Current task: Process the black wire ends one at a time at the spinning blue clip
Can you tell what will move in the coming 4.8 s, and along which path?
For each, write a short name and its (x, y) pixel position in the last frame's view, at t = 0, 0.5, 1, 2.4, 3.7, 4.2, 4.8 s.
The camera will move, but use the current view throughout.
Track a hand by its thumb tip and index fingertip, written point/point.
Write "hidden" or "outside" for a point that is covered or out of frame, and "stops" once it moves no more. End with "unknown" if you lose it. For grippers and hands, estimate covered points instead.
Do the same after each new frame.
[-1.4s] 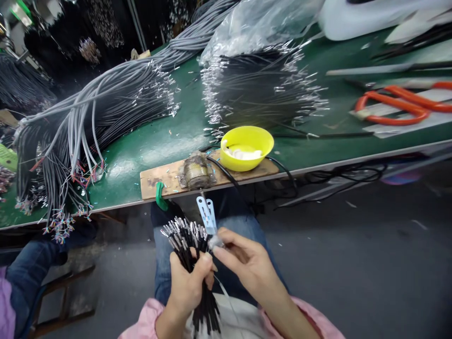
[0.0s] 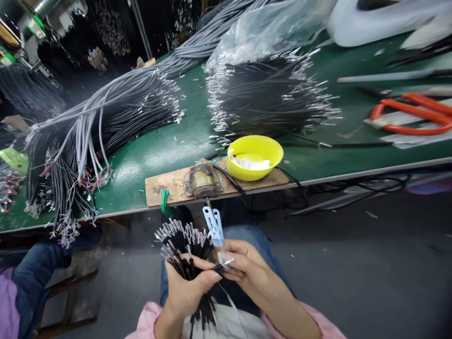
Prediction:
bundle of black wires: (189, 261) (177, 254) (181, 253) (205, 300) (197, 253) (193, 258) (192, 262)
left hand: (218, 265)/(215, 270) (211, 260)/(208, 260) (216, 260)/(213, 260) (231, 313)/(213, 299) (217, 249)/(216, 262) (211, 251)/(213, 264) (214, 257)/(215, 274)
right hand: (216, 250)/(222, 264) (206, 206)/(217, 227) (217, 200)/(220, 222) (209, 290)/(208, 291) (211, 235)/(220, 246) (224, 242)/(223, 250) (221, 249)/(216, 253)

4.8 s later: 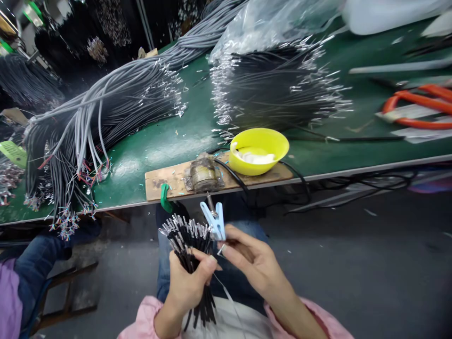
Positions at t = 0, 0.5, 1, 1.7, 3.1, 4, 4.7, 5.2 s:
bundle of black wires: (191, 255) (195, 255) (194, 256) (194, 258) (189, 263) stops
left hand: (212, 251)/(213, 267) (212, 250)/(212, 268) (215, 251)/(211, 265) (219, 253)/(219, 270) (205, 250)/(205, 272) (214, 263)/(214, 281) (214, 268)/(211, 275) (216, 269)/(212, 283)
right hand: (220, 243)/(215, 247) (224, 243)/(224, 246) (223, 250)/(224, 246) (223, 248)/(221, 244) (213, 255)/(216, 264) (223, 262)/(218, 272) (220, 261)/(219, 272) (223, 264)/(219, 270)

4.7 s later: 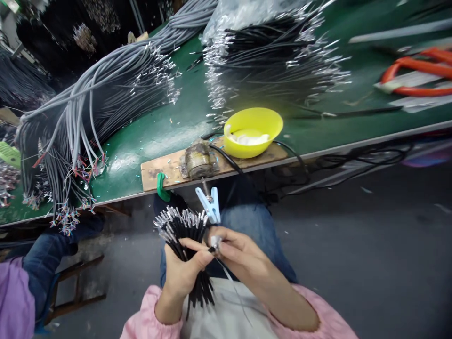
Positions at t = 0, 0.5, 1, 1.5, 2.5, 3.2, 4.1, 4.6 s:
bundle of black wires: (185, 245) (186, 247) (173, 238) (177, 226) (195, 262) (193, 249) (190, 244) (186, 242)
left hand: (211, 250)/(210, 258) (214, 251)/(211, 265) (209, 247)/(205, 246) (213, 230)/(208, 234) (219, 268)/(209, 267) (212, 241)/(215, 262) (214, 233)/(207, 257) (205, 232)/(204, 248)
right hand: (216, 243)/(216, 254) (219, 245)/(216, 252) (213, 184)/(193, 205) (212, 181)/(202, 200) (205, 254)/(209, 268) (213, 234)/(214, 239) (216, 228)/(221, 245) (216, 228)/(216, 234)

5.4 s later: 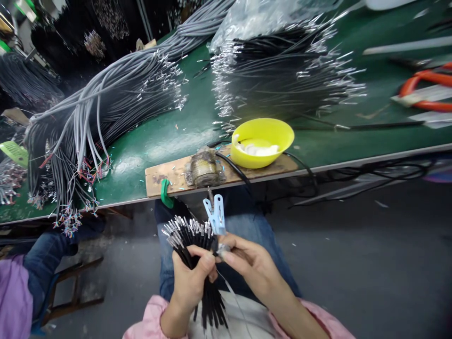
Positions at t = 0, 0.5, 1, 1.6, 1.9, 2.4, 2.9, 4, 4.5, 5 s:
bundle of black wires: (194, 254) (185, 251) (189, 250) (178, 235) (181, 235) (180, 247) (173, 246) (152, 245) (168, 253) (168, 257)
left hand: (211, 250)/(211, 263) (200, 243)/(205, 257) (220, 259)/(215, 263) (214, 242)/(209, 245) (217, 244)/(213, 247) (211, 251)/(205, 253) (182, 229)/(179, 229) (157, 229)/(156, 227) (176, 239)/(180, 239) (183, 248)/(184, 258)
right hand: (222, 250)/(224, 260) (218, 246)/(223, 255) (221, 241)/(224, 254) (203, 198)/(210, 214) (201, 200)/(212, 212) (223, 220)/(233, 245) (203, 293)/(202, 300) unknown

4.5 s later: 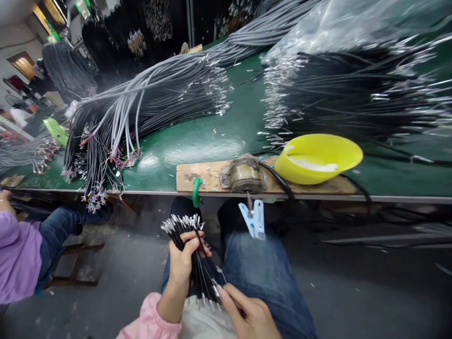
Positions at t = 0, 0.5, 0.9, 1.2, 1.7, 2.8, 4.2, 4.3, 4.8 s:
bundle of black wires: (189, 245) (192, 247) (206, 258) (217, 253) (218, 249) (204, 238) (208, 243) (207, 242) (217, 255)
left hand: (200, 233)/(202, 235) (211, 241)/(207, 252) (233, 270)/(230, 267) (244, 254)/(237, 267) (252, 255)/(234, 261) (247, 252)/(245, 252) (250, 261)/(247, 262) (247, 262)/(243, 263) (240, 268)/(235, 273)
right hand: (217, 290)/(222, 314) (218, 277)/(230, 306) (240, 248)/(239, 268) (250, 244)/(246, 260) (253, 240)/(255, 256) (271, 192)/(237, 209) (265, 210)/(267, 235) (264, 220)/(267, 245) (235, 258)/(232, 256)

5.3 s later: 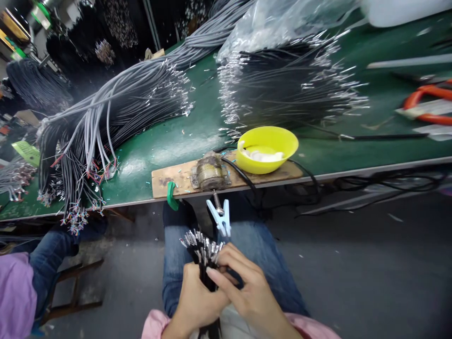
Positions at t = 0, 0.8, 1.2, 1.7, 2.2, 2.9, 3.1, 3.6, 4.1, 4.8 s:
bundle of black wires: (206, 265) (200, 268) (201, 268) (203, 270) (204, 272) (201, 268) (201, 262) (197, 256) (190, 252) (191, 252)
left hand: (232, 288)/(233, 284) (226, 273)/(219, 275) (230, 277)/(217, 288) (228, 271)/(220, 284) (237, 274)/(220, 286) (227, 263)/(219, 274) (220, 259)/(221, 278) (223, 256)/(219, 267) (217, 252)/(215, 259) (225, 258)/(220, 265)
right hand: (210, 262)/(221, 284) (221, 250)/(224, 261) (227, 245)/(235, 274) (235, 243)/(234, 269) (230, 241)/(247, 269) (228, 252)/(233, 279) (228, 249)/(229, 274) (225, 237)/(233, 257) (239, 256)/(237, 256) (227, 252)/(219, 252)

